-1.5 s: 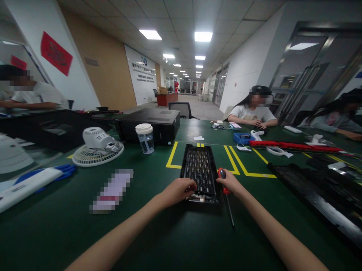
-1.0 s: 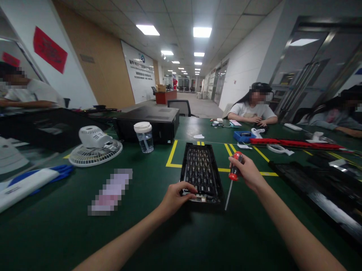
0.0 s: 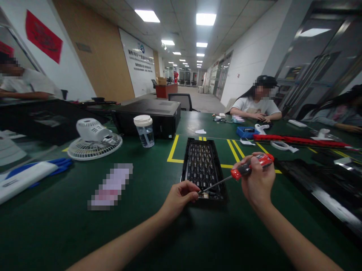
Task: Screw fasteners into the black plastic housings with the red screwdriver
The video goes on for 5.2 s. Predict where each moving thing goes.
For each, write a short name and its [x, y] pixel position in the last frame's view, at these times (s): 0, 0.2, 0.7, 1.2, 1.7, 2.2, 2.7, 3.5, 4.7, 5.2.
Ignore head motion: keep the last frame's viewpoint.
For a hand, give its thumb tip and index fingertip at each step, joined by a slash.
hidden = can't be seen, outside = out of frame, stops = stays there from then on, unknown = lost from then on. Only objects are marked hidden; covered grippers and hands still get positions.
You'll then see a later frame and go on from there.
red and black screwdriver: [240, 172] [240, 173] [242, 173] [244, 173] [244, 174] [247, 177] [247, 176] [230, 156] [219, 160] [218, 161]
left hand: [200, 195]/[199, 192] [200, 194]/[199, 192] [200, 194]/[199, 192] [199, 193]/[199, 193] [200, 193]/[200, 195] [200, 193]/[202, 195] [192, 184]/[199, 187] [186, 183]/[188, 175] [185, 184]/[187, 180] [185, 184]/[187, 180]
right hand: [252, 157]/[257, 156] [252, 158]/[258, 156] [254, 158]/[259, 155] [256, 160]/[261, 152] [258, 165]/[259, 153] [261, 170]/[264, 159] [260, 166]/[265, 158] [231, 144]/[238, 137] [212, 158]/[218, 146] [211, 160]/[217, 150]

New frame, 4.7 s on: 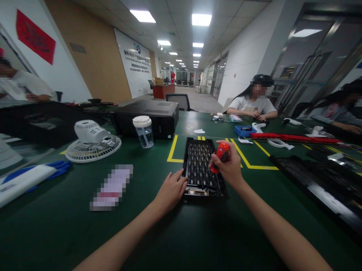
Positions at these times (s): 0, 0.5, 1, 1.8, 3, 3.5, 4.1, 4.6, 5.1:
right hand: [212, 157]/[217, 144] [211, 158]/[217, 148] [213, 154]/[222, 150] [215, 153]/[216, 149] [220, 150]/[221, 152] [218, 151]/[222, 152] [214, 154]/[225, 154] [211, 158]/[223, 154] [211, 155]/[217, 154]

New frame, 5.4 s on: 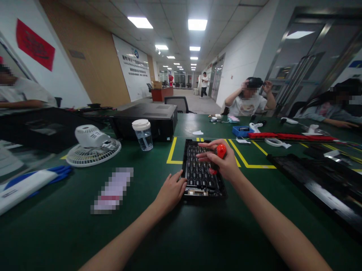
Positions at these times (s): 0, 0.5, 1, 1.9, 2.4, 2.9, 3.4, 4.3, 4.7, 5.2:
right hand: [209, 155]/[211, 147] [224, 144]/[217, 149] [226, 146]/[218, 150] [224, 147]/[217, 150] [220, 148]/[216, 150] [219, 148]/[218, 151] [217, 148]/[221, 152] [211, 150]/[219, 149] [210, 151]/[205, 151] [212, 151]/[211, 153]

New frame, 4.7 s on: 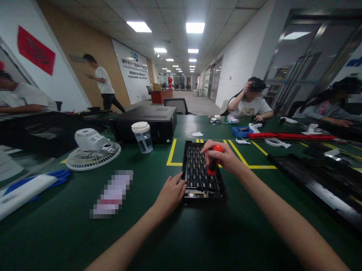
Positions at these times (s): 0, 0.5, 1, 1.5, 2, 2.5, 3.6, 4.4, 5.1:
right hand: [209, 153]/[204, 153] [211, 153]/[210, 154] [221, 144]/[215, 153] [222, 146]/[215, 153] [222, 146]/[215, 151] [222, 146]/[216, 150] [218, 148]/[221, 152] [215, 148]/[221, 153] [213, 146]/[221, 154]

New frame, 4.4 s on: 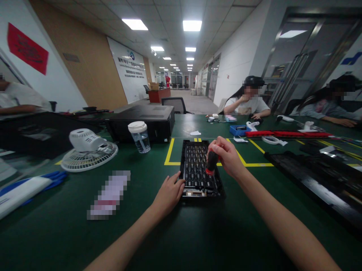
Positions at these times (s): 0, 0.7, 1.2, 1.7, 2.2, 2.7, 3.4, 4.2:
right hand: [212, 146]/[218, 151] [209, 145]/[218, 152] [210, 147]/[219, 154] [210, 148]/[219, 153] [211, 141]/[200, 148] [212, 145]/[205, 149] [216, 146]/[213, 151] [209, 147]/[207, 152]

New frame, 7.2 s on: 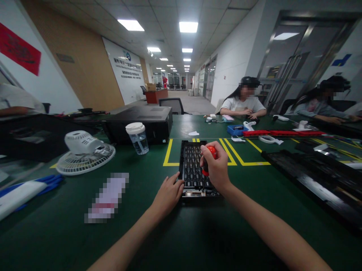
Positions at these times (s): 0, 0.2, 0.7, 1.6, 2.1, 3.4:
right hand: [204, 147]/[205, 152] [211, 144]/[206, 150] [218, 144]/[211, 149] [217, 145]/[211, 150] [215, 147]/[208, 151] [215, 148]/[212, 149]

